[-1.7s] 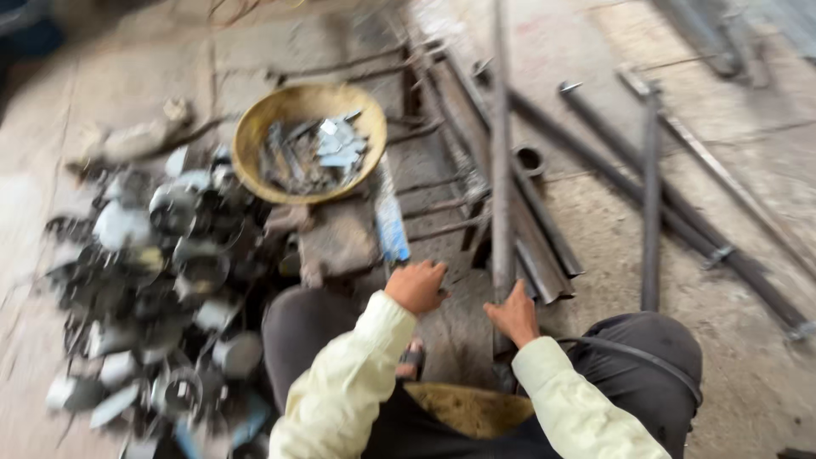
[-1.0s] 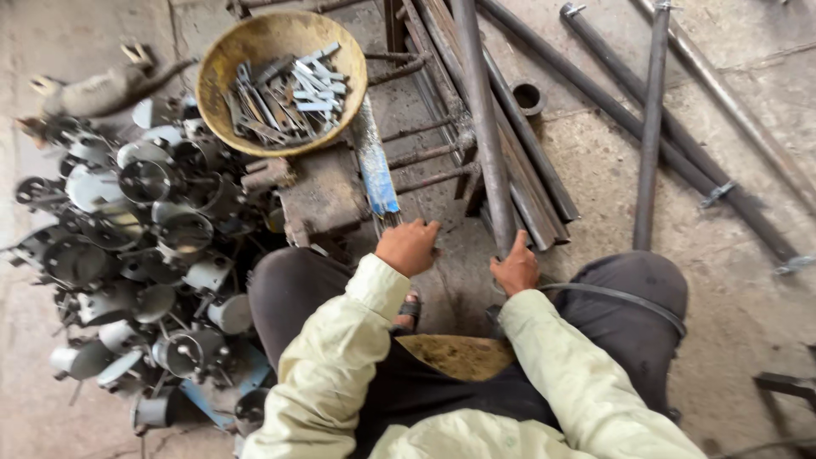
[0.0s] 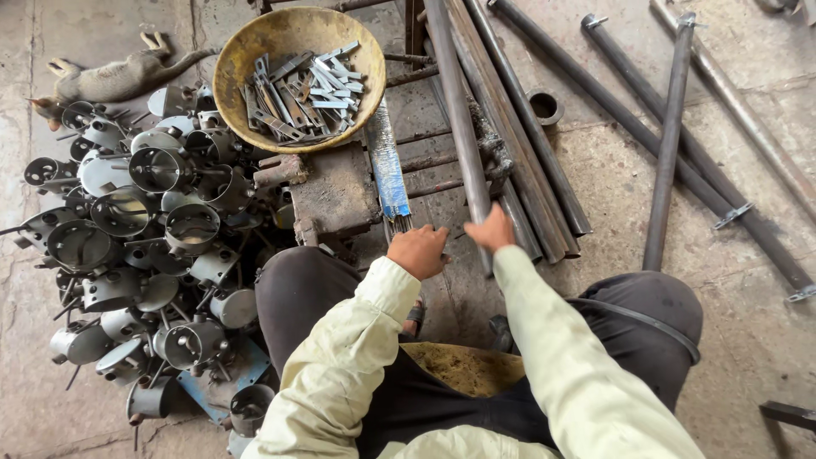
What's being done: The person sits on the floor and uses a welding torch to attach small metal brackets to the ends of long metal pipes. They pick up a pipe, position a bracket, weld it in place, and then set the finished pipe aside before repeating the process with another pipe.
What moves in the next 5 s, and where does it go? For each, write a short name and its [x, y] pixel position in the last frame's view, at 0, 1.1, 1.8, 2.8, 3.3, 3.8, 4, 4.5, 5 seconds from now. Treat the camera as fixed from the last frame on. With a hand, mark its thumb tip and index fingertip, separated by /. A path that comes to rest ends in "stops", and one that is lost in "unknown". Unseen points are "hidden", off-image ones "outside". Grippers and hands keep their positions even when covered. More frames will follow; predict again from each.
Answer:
long steel pipe: [460, 128] [465, 103] [472, 89] [462, 84] [455, 83] [428, 96] [434, 122] [444, 109] [435, 108]
small flat metal bracket: hidden hidden hidden hidden hidden hidden [350, 151] [378, 160] [379, 161]
left hand: [449, 262]/[441, 238] [442, 260]/[431, 239] [440, 259]/[428, 239] [269, 140]/[279, 129] [320, 85]/[316, 82] [337, 141]/[337, 130] [353, 143]/[346, 137] [376, 147]/[372, 142] [378, 149]/[374, 144]
right hand: [469, 226]/[495, 205] [465, 235]/[473, 211] [482, 227]/[468, 219] [480, 227]/[460, 220] [454, 223]/[476, 199] [451, 226]/[466, 203] [454, 230]/[460, 215] [449, 227]/[451, 226] [431, 231]/[449, 222]

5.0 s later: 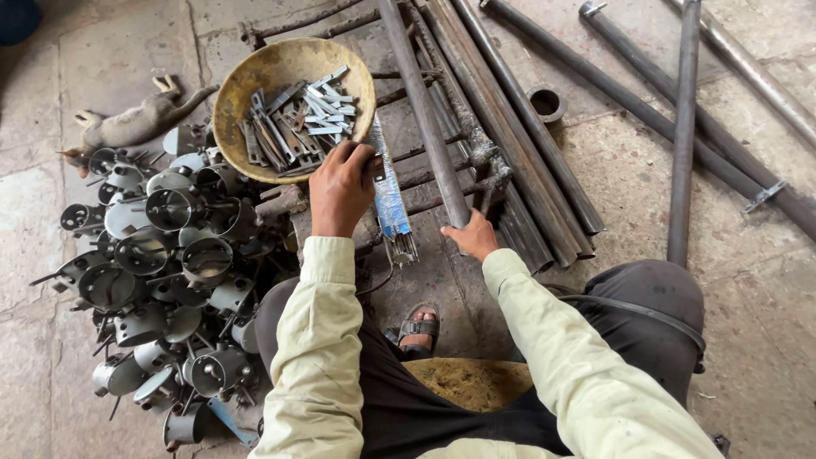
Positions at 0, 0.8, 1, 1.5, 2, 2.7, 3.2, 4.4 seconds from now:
long steel pipe: [423, 112] [440, 140] [440, 140] [440, 140] [440, 140] [436, 154] [437, 156] [460, 148]
small flat metal bracket: [377, 168] [381, 168] [429, 192] [485, 248] [483, 264] [478, 293] [479, 286] [476, 284]
left hand: [375, 157]/[371, 153] [388, 165]/[382, 158] [439, 188]/[434, 179] [458, 241]/[445, 230] [450, 272]/[451, 274] [458, 287]/[459, 293] [456, 284]/[458, 289] [451, 285]/[454, 289]
right hand: [445, 230]/[463, 218] [509, 185]/[515, 174] [536, 205]/[535, 186] [507, 245]/[499, 245] [499, 253]/[500, 257] [477, 247]/[481, 253] [471, 252]/[478, 259] [495, 240]/[497, 248]

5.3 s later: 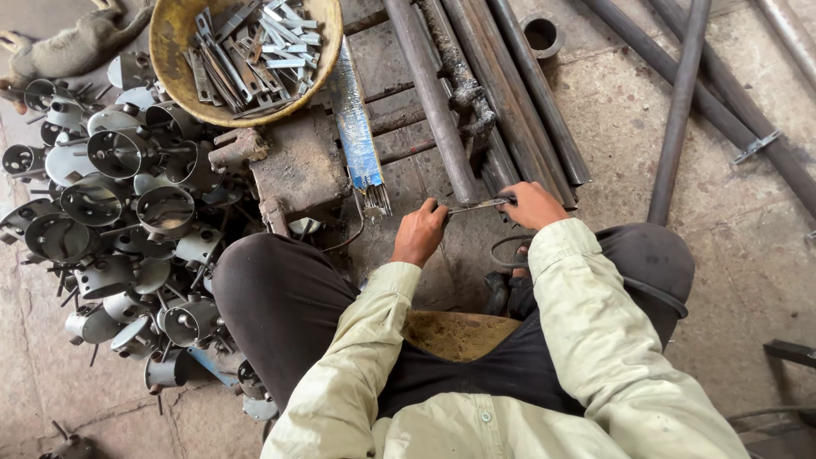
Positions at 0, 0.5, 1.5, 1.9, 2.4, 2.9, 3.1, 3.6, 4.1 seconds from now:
small flat metal bracket: [477, 205] [473, 206] [474, 214] [473, 215] [473, 216] [474, 217] [473, 217] [470, 219] [462, 223]
red and black welding electrode holder: hidden hidden hidden hidden [783, 238] [533, 218] [521, 226] [514, 228] [511, 230]
left hand: [444, 216]/[442, 214] [446, 221]/[438, 221] [448, 231]/[442, 228] stops
right hand: [501, 205]/[500, 196] [497, 202]/[498, 194] [680, 342]/[673, 359] [683, 318]/[654, 317] [811, 227]/[802, 210] [514, 254]/[553, 202] [509, 263]/[536, 210] [508, 263]/[525, 209] [503, 262]/[519, 210]

